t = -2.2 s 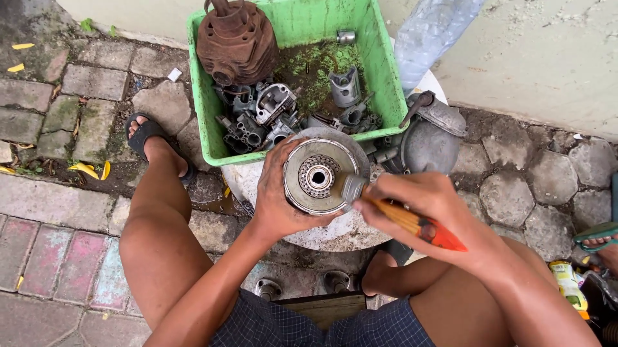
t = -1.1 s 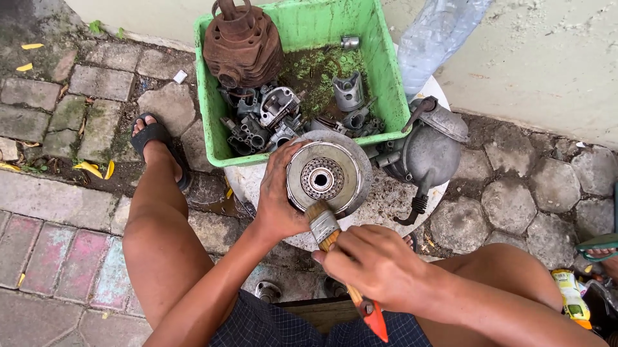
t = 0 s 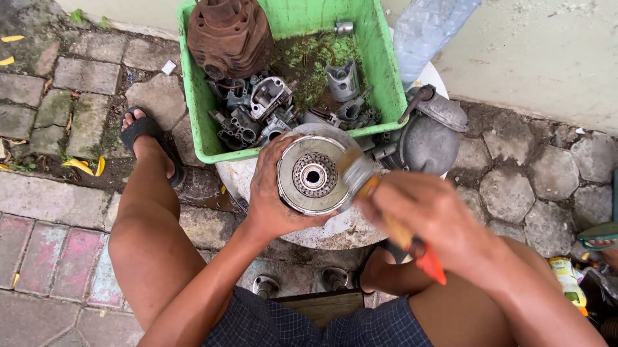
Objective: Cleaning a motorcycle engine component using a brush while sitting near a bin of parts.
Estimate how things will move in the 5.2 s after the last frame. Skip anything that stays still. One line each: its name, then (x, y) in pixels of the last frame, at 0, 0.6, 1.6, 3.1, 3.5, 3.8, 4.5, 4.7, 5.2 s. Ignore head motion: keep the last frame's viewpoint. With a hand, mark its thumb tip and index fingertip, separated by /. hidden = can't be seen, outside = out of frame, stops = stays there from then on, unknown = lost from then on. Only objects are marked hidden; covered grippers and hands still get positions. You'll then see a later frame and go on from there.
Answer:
paintbrush with orange-tipped wooden handle: (392, 217) (383, 230) (407, 229) (387, 236) (399, 228) (393, 244) (341, 262) (316, 257) (325, 152)
left hand: (333, 211)/(290, 143) (331, 213)/(289, 142) (330, 214)/(287, 144) (331, 213)/(290, 141) (331, 215)/(289, 142) (331, 214)/(287, 143) (325, 213)/(286, 143) (316, 192)/(287, 141) (333, 214)/(290, 147)
right hand: (358, 217)/(365, 223) (354, 221)/(366, 230) (367, 217)/(388, 228) (353, 224)/(367, 224) (357, 236)/(367, 232) (347, 240)/(361, 237) (310, 244)/(337, 256) (285, 242)/(317, 248) (296, 151)/(303, 153)

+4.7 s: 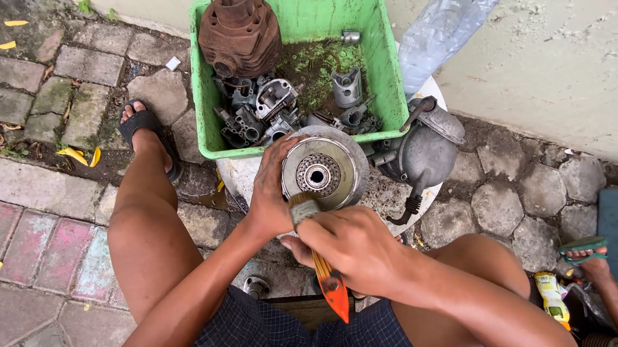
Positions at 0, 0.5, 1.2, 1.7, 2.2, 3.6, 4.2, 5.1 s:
paintbrush with orange-tipped wooden handle: (320, 256) (335, 153) (325, 193) (316, 195) (316, 204) (333, 155) (371, 173) (375, 178)
left hand: (320, 194)/(295, 142) (335, 217)/(297, 149) (334, 213)/(297, 143) (328, 209)/(296, 144) (324, 209)/(294, 146) (333, 214)/(289, 147) stops
right hand: (289, 240)/(321, 247) (307, 151)/(314, 154) (311, 187)/(318, 193) (277, 197)/(298, 200) (280, 202)/(309, 212) (308, 153)/(348, 168) (333, 180)/(342, 176) (336, 186)/(358, 187)

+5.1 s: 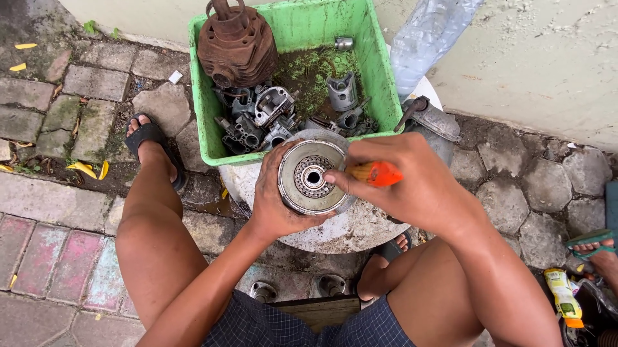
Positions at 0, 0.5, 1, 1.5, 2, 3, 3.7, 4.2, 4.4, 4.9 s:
paintbrush with orange-tipped wooden handle: (364, 173) (371, 201) (343, 170) (380, 183) (324, 164) (303, 183) (364, 165) (312, 174) (314, 159) (307, 176)
right hand: (327, 183)/(348, 183) (335, 206)/(360, 208) (316, 177)/(307, 163) (340, 193)/(346, 195) (308, 154)/(321, 166) (278, 186)/(296, 185) (322, 161)/(333, 157) (284, 170)/(293, 183) (286, 165)/(294, 175) (281, 176)/(291, 188)

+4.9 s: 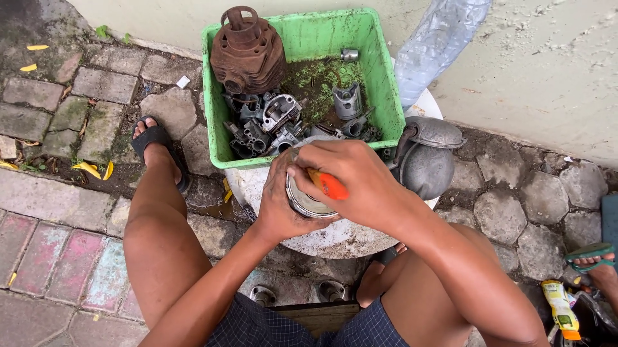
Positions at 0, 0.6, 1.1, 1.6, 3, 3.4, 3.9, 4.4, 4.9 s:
paintbrush with orange-tipped wooden handle: (318, 178) (325, 199) (332, 207) (382, 204) (397, 196) (406, 185) (408, 184) (417, 184) (421, 200)
right hand: (293, 177)/(303, 189) (302, 195)/(308, 209) (310, 207)/(319, 217) (354, 203)/(370, 204) (360, 196)/(370, 198) (369, 183)/(383, 184) (378, 180)/(399, 187) (385, 175)/(399, 183) (384, 186)/(405, 198)

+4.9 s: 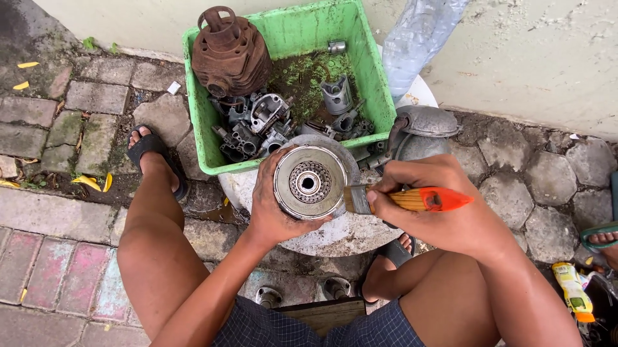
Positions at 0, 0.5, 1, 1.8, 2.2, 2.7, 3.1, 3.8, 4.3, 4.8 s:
paintbrush with orange-tipped wooden handle: (406, 200) (388, 222) (367, 223) (377, 198) (366, 232) (379, 221) (375, 211) (378, 222) (408, 175) (376, 192)
right hand: (367, 188)/(390, 199) (352, 217)/(373, 226) (331, 223)/(349, 230) (344, 199)/(365, 210) (326, 229)/(348, 229) (338, 221)/(362, 223) (337, 212)/(360, 215) (342, 221)/(367, 218) (383, 159)/(392, 164) (375, 199)/(363, 163)

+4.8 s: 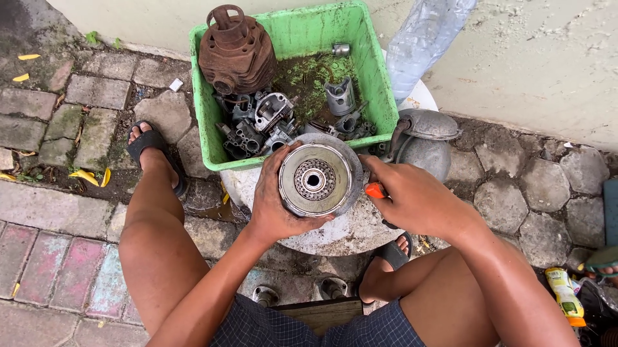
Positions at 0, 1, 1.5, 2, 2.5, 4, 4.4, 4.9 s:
paintbrush with orange-tipped wooden handle: (379, 190) (379, 195) (380, 196) (420, 174) (412, 189) (387, 213) (386, 208) (392, 194)
left hand: (331, 217)/(289, 149) (317, 227)/(281, 150) (314, 221)/(279, 150) (317, 222)/(282, 152) (324, 218)/(285, 153) (325, 224)/(289, 152) (325, 220)/(292, 152) (325, 218)/(293, 151)
right hand: (377, 197)/(366, 162) (379, 203)/(367, 159) (379, 205)/(367, 159) (389, 172)/(380, 149) (370, 194)/(367, 181) (349, 217)/(342, 201) (348, 216)/(348, 205) (353, 205)/(350, 198)

